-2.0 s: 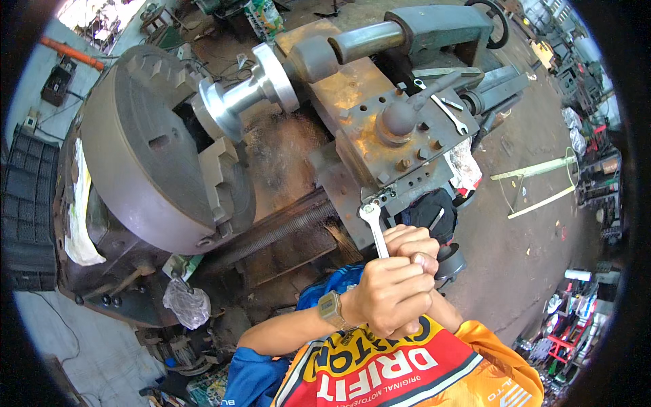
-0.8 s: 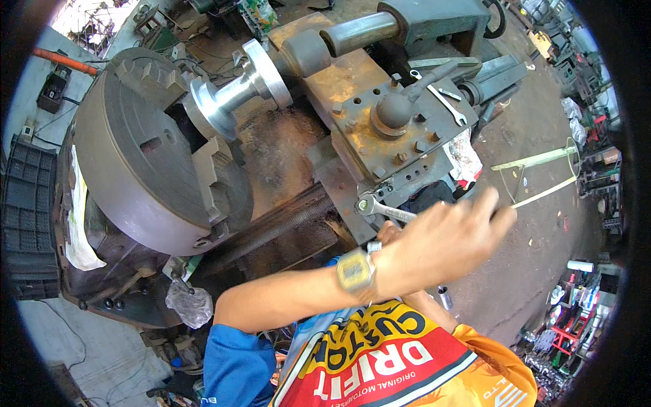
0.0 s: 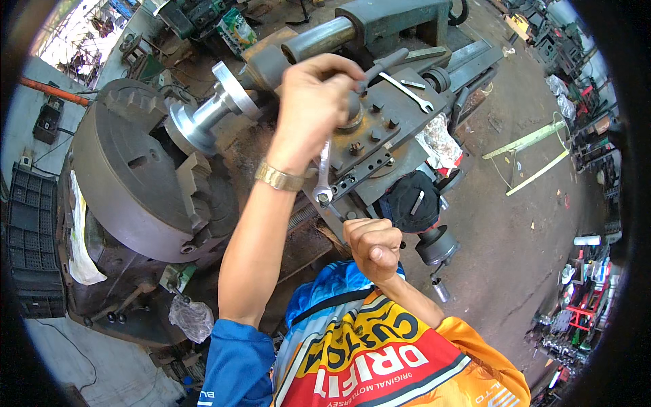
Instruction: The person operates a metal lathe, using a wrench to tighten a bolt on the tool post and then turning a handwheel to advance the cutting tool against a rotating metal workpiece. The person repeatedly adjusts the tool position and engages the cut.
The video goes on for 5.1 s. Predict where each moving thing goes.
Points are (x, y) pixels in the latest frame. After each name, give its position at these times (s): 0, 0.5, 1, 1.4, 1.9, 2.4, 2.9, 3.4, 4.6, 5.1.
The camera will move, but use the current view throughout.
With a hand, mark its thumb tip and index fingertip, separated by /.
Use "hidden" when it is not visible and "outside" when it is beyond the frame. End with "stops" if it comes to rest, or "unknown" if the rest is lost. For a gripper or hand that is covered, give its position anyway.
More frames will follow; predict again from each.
silver combination wrench: (325, 156) (276, 223) (306, 238) (345, 242) (287, 174) hidden hidden hidden hidden hidden
dark hex key: (340, 216) (343, 227) (350, 219) (355, 217) (371, 233) (316, 298) (317, 302) (335, 285) hidden hidden
small hex bolt: (322, 197) (320, 208) (313, 201) (311, 197) (339, 196) (322, 191) (310, 190) (316, 195) hidden hidden
left hand: (337, 81)/(349, 79) (217, 217)/(218, 226) (302, 305)/(309, 301) (388, 299)/(407, 285) (259, 124)/(271, 111) (297, 182)/(284, 171) (302, 178)/(278, 163) (310, 189)/(280, 165) (311, 180)/(307, 164) (293, 175)/(290, 166)
right hand: (373, 255)/(368, 257) (384, 262)/(378, 266) (375, 265)/(372, 267) (373, 265)/(373, 263) (366, 282)/(372, 281) (310, 296)/(307, 305) (312, 303)/(316, 307) (331, 302)/(329, 296) (382, 230)/(362, 212) (345, 196)/(343, 174)

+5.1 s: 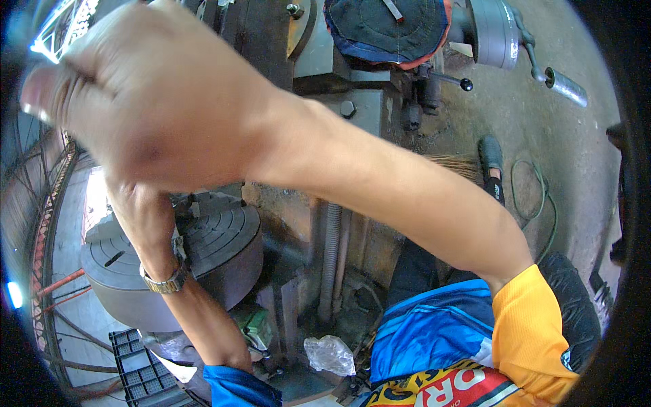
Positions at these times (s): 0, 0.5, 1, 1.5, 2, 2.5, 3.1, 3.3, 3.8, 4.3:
silver combination wrench: hidden hidden hidden (231, 277) (238, 172) (343, 153) (306, 37) outside (264, 63) (277, 56)
dark hex key: hidden hidden hidden (135, 141) (170, 139) (246, 149) (243, 138) (230, 139) (208, 126) (185, 157)
small hex bolt: hidden hidden hidden (144, 135) (144, 135) (144, 135) (144, 135) (144, 135) (144, 135) (170, 124)
left hand: (152, 150)/(150, 146) (146, 175)/(141, 155) (176, 158)/(171, 153) (246, 246)/(205, 173) (260, 91)/(197, 98) (306, 92)/(240, 125) (263, 72)/(244, 115) (240, 81)/(225, 115) (185, 82)/(229, 103) (104, 143)/(243, 132)
right hand: (59, 125)/(70, 109) (51, 144)/(67, 127) (57, 181)/(112, 176) (103, 136)/(185, 162) (185, 165)/(188, 156) (362, 147)/(343, 178) (323, 33)/(309, 70) outside (288, 34)/(280, 44) (300, 39)/(287, 41)

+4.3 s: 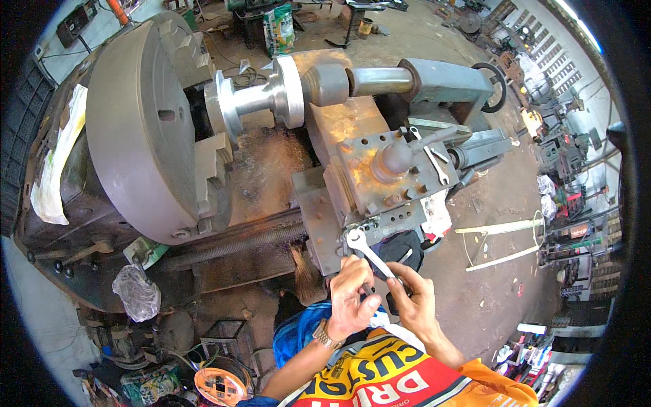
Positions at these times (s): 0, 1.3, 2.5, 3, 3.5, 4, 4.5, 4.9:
silver combination wrench: (380, 265) (385, 206) (321, 207) (317, 217) (312, 230) (305, 247) (267, 250) (277, 250)
left hand: (381, 299)/(363, 291) (374, 307)/(364, 293) (377, 310)/(362, 296) (382, 306)/(363, 293) (379, 300)/(376, 281) (388, 288)/(364, 291) (373, 296)/(348, 293) (367, 300)/(347, 293)
right hand: (388, 282)/(387, 268) (384, 163)/(404, 171) (252, 193)/(258, 182) (229, 250)/(227, 242) (278, 319)/(279, 297) (301, 281)/(293, 256) (258, 283)/(254, 257) (272, 281)/(267, 265)

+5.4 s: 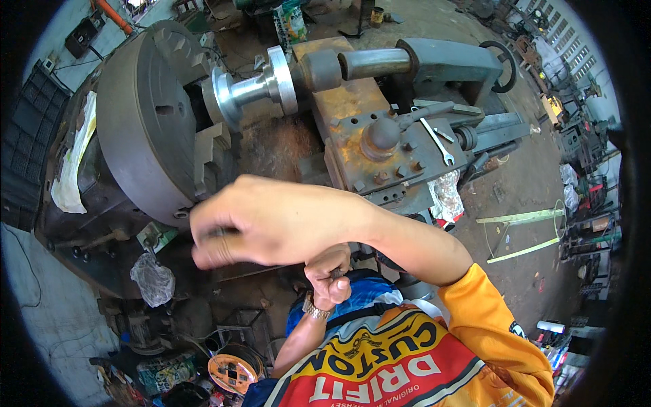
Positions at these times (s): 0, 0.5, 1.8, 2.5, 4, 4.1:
silver combination wrench: (332, 218) (394, 213) (371, 242) (359, 199) (376, 217) (379, 210)
small hex bolt: (338, 212) (338, 212) (338, 214) (323, 210) (333, 217) (338, 214)
left hand: (348, 280)/(336, 274) (346, 285)/(335, 274) (338, 287)/(332, 277) (348, 292)/(336, 277) (343, 291)/(334, 280) (339, 291)/(333, 278)
right hand: (206, 253)/(212, 239) (464, 196)/(452, 219) (422, 258)/(411, 280) (418, 150)/(426, 186) (437, 196)/(431, 224) (441, 184)/(439, 214)

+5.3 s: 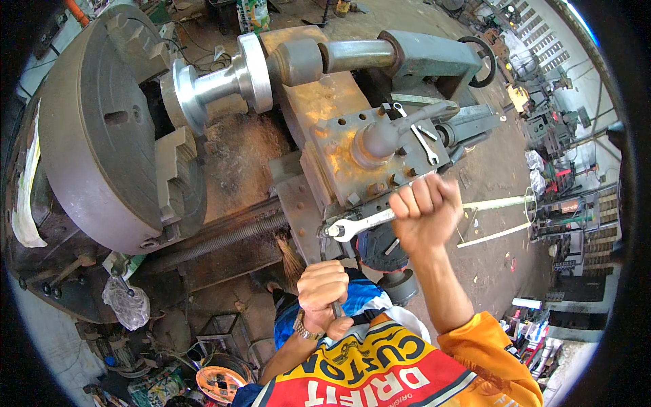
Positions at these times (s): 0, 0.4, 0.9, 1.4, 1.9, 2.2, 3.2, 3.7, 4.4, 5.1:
silver combination wrench: (382, 217) (405, 223) (382, 242) (379, 232) (375, 214) (378, 208) (396, 229) (397, 223) (389, 208) (372, 202)
dark hex key: (334, 297) (336, 295) (331, 297) (332, 296) (323, 303) (343, 302) (349, 301) (347, 302) (345, 301) (342, 300)
left hand: (353, 323)/(333, 299) (357, 319)/(333, 302) (351, 323)/(329, 301) (351, 323)/(330, 303) (332, 338)/(329, 308) (368, 316)/(343, 301) (372, 316)/(348, 301) (370, 316)/(347, 302) (369, 323)/(342, 306) (370, 326)/(339, 302)
right hand: (447, 177)/(440, 205) (470, 205)/(460, 234) (452, 237)/(436, 263) (448, 211)/(437, 238) (443, 165)/(444, 192) (445, 148)/(444, 184) (462, 202)/(453, 234) (452, 189)/(449, 222) (441, 147)/(444, 185) (426, 107)/(432, 159)

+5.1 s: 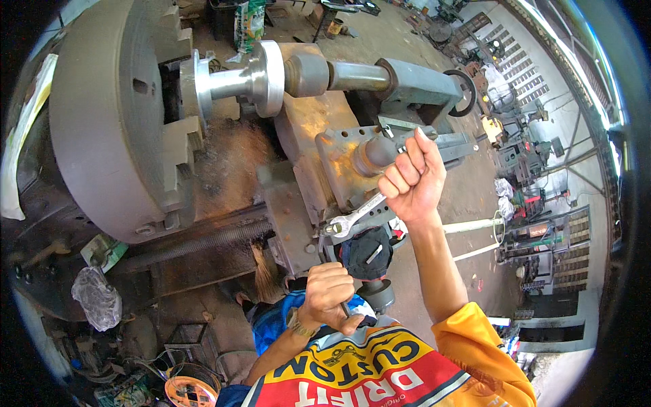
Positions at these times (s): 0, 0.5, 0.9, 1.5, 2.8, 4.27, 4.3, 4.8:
silver combination wrench: (370, 205) (382, 210) (379, 204) (380, 211) (356, 186) (304, 249) (303, 250) (342, 262)
left hand: (368, 319)/(334, 300) (370, 317)/(337, 302) (370, 320)/(337, 303) (373, 324)/(340, 307) (353, 324)/(325, 301) (351, 318)/(333, 303) (352, 318)/(334, 303) (359, 307)/(344, 295)
right hand: (423, 127)/(424, 170) (437, 163)/(431, 174) (435, 139)/(426, 165) (438, 143)/(432, 174) (350, 90)/(359, 132) (243, 301)/(244, 290) (249, 309)/(249, 297) (346, 358)/(347, 339)

